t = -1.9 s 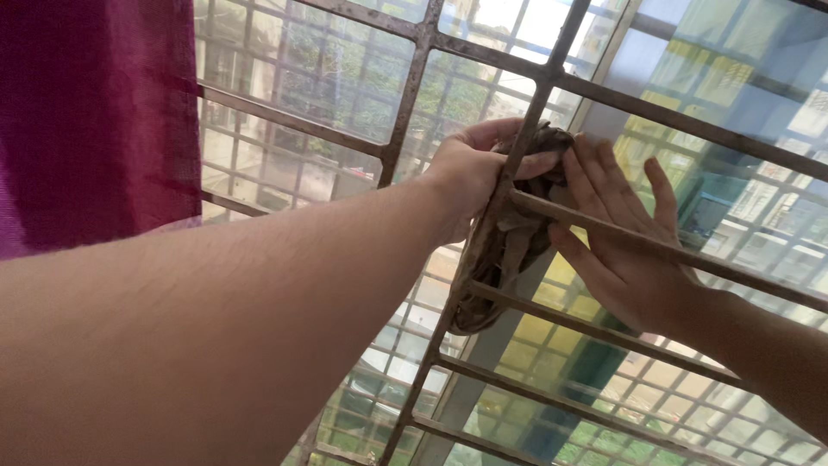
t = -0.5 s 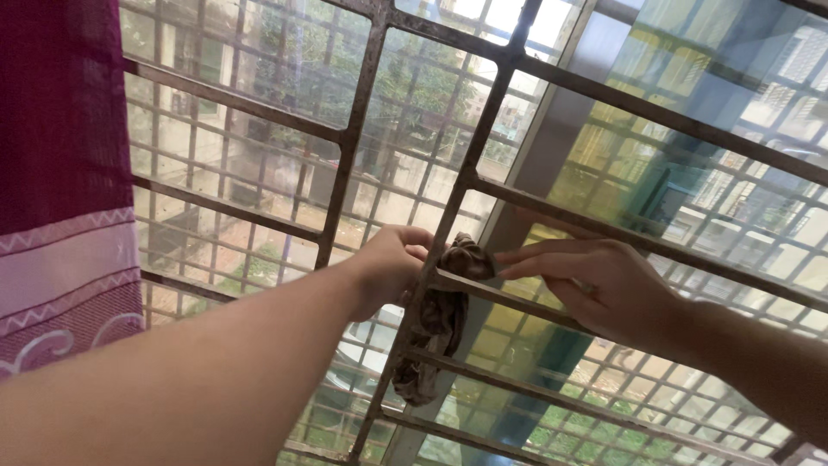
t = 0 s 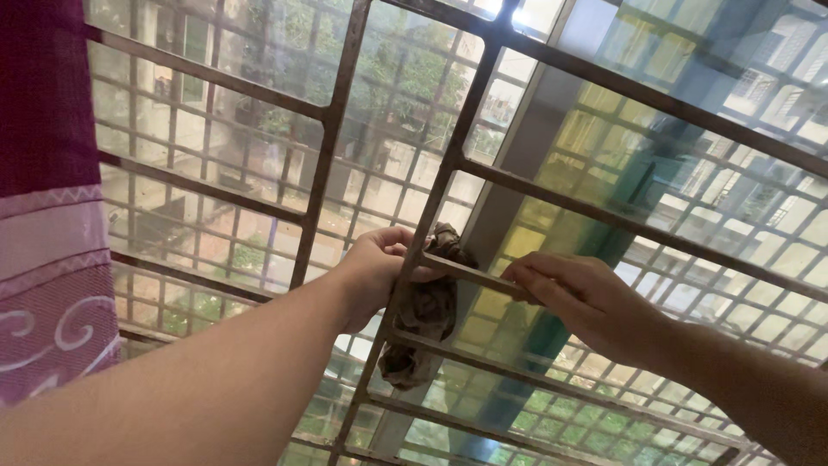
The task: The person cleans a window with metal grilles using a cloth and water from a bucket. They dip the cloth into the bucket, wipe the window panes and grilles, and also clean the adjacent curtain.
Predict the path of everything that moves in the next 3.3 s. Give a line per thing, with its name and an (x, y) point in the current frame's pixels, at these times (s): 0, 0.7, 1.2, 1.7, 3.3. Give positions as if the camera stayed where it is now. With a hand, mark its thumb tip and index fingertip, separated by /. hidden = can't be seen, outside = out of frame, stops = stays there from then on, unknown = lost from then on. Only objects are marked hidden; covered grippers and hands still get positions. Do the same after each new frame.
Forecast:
brown-grey cleaning rag: (423, 308) (425, 340) (421, 361) (393, 400) (497, 230)
left hand: (439, 267)/(429, 253) (437, 304)/(427, 285) (429, 342)/(418, 313) (416, 359)/(409, 354) (539, 106)/(536, 119)
right hand: (531, 279)/(508, 280) (565, 252)/(554, 284) (611, 183)/(601, 226) (641, 115)/(637, 178) (552, 305)/(571, 344)

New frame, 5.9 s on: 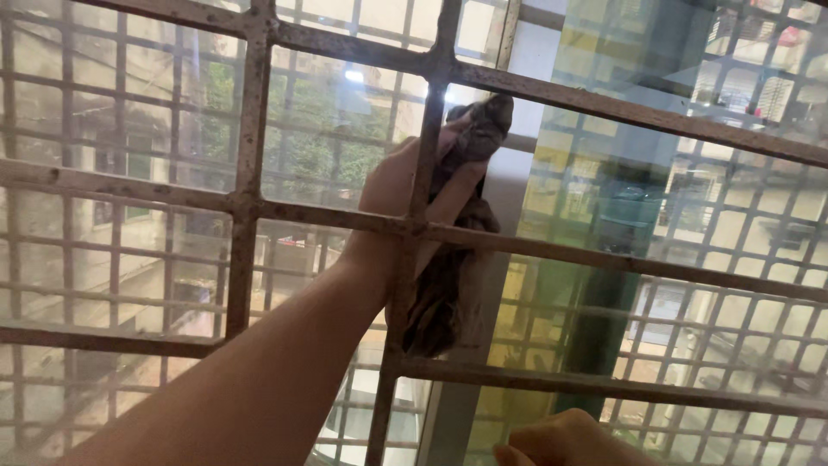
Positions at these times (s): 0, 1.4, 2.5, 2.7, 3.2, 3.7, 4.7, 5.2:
brown-grey cleaning rag: (453, 233) (338, 431) outside outside hidden hidden hidden hidden
left hand: (478, 170)/(475, 157) (333, 368)/(335, 327) outside outside unknown
right hand: (496, 450)/outside (483, 374)/(467, 377) outside outside outside unknown

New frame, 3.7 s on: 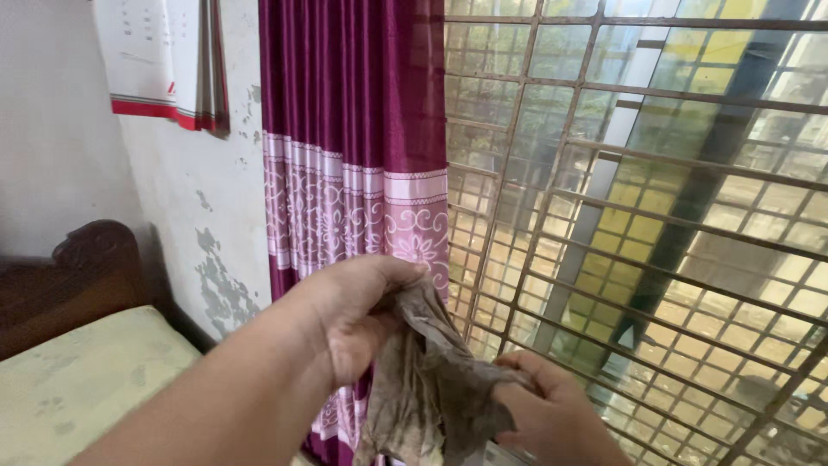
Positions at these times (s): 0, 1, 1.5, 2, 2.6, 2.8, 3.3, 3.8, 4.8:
brown-grey cleaning rag: (433, 382) outside outside outside outside outside outside outside outside
left hand: (426, 256)/(426, 278) (229, 353)/(243, 387) (202, 387)/(255, 422) outside outside outside outside outside outside
right hand: (493, 380)/(494, 375) (449, 343)/(423, 328) (427, 410)/(413, 366) (548, 393)/(521, 390) outside outside outside outside outside

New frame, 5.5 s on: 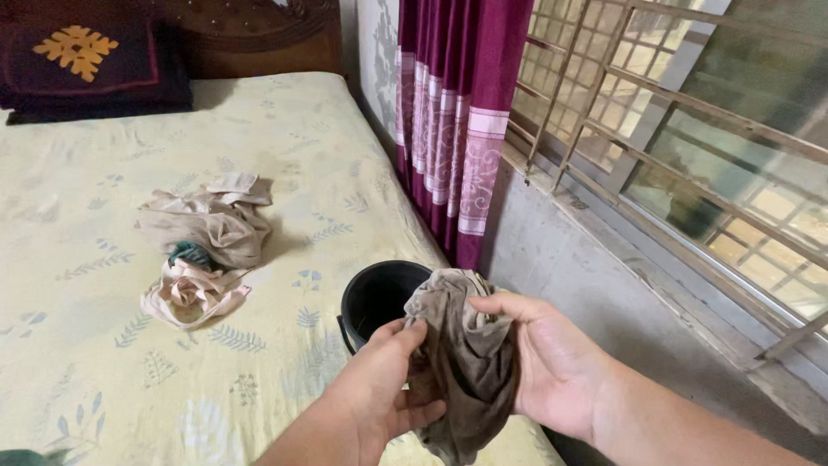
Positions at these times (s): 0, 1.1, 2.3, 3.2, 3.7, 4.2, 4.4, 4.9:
brown-grey cleaning rag: (459, 360) (421, 351) (440, 304) (466, 238) (418, 304) (447, 239) (450, 291) (437, 293)
left hand: (418, 321)/(430, 326) (411, 306)/(402, 324) (392, 229)/(410, 229) (359, 261)/(386, 278) (377, 262)/(421, 269) (402, 262)/(429, 280) (398, 240)/(445, 260) (409, 249)/(447, 257)
right hand: (479, 301)/(447, 321) (403, 359)/(415, 321) (445, 286)/(443, 282) (471, 224)/(486, 212) (431, 301)/(409, 279) (482, 240)/(464, 237) (457, 283)/(453, 276) (463, 268)/(446, 280)

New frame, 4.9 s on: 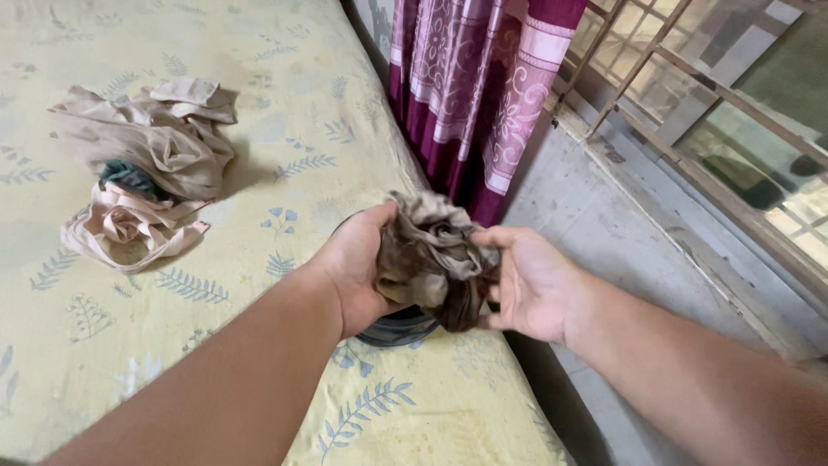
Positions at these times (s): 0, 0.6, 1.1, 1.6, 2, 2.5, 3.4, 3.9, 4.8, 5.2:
brown-grey cleaning rag: (436, 259) (547, 241) (798, 222) outside outside outside outside outside outside outside
left hand: (405, 200)/(453, 214) (430, 189)/(427, 190) (691, 133)/(682, 165) outside outside outside outside outside outside unknown
right hand: (471, 229)/(446, 242) (587, 198)/(546, 212) outside/(795, 175) outside outside outside outside outside unknown

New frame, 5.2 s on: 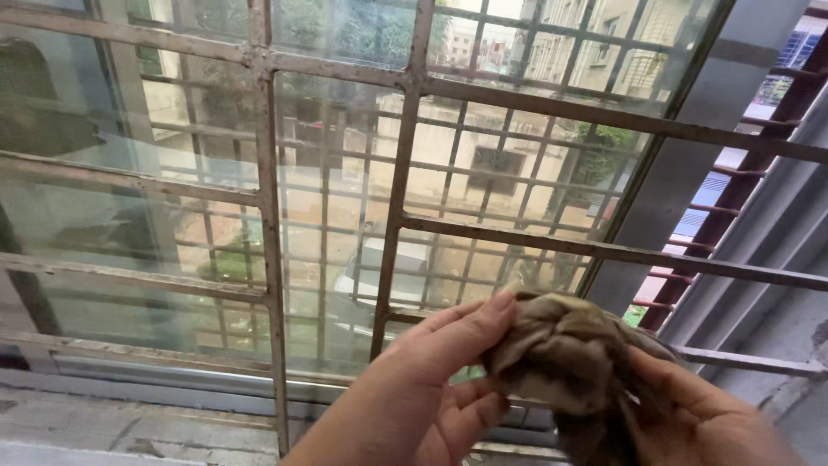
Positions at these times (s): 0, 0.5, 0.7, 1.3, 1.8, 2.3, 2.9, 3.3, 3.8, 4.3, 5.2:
brown-grey cleaning rag: (569, 369) (509, 381) (458, 368) (395, 368) (389, 362) (540, 379) (671, 393) (471, 431) (371, 379) (370, 419) (613, 451)
left hand: (507, 306)/(521, 320) (379, 353)/(361, 362) (367, 352)/(340, 331) (384, 325)/(388, 324) (378, 303)/(388, 321) (353, 298)/(353, 319) (341, 288)/(341, 311) (349, 293)/(351, 314) (345, 289)/(352, 310) (348, 297)/(352, 312) (333, 300)/(338, 318)
right hand: (638, 340)/(591, 334) (534, 417)/(514, 371) (456, 385)/(456, 327) (405, 391)/(401, 350) (411, 385)/(400, 342) (564, 398)/(535, 340) (714, 409)/(656, 363) (491, 442)/(462, 430) (399, 397)/(379, 356) (402, 435)/(399, 402) outside/(606, 411)

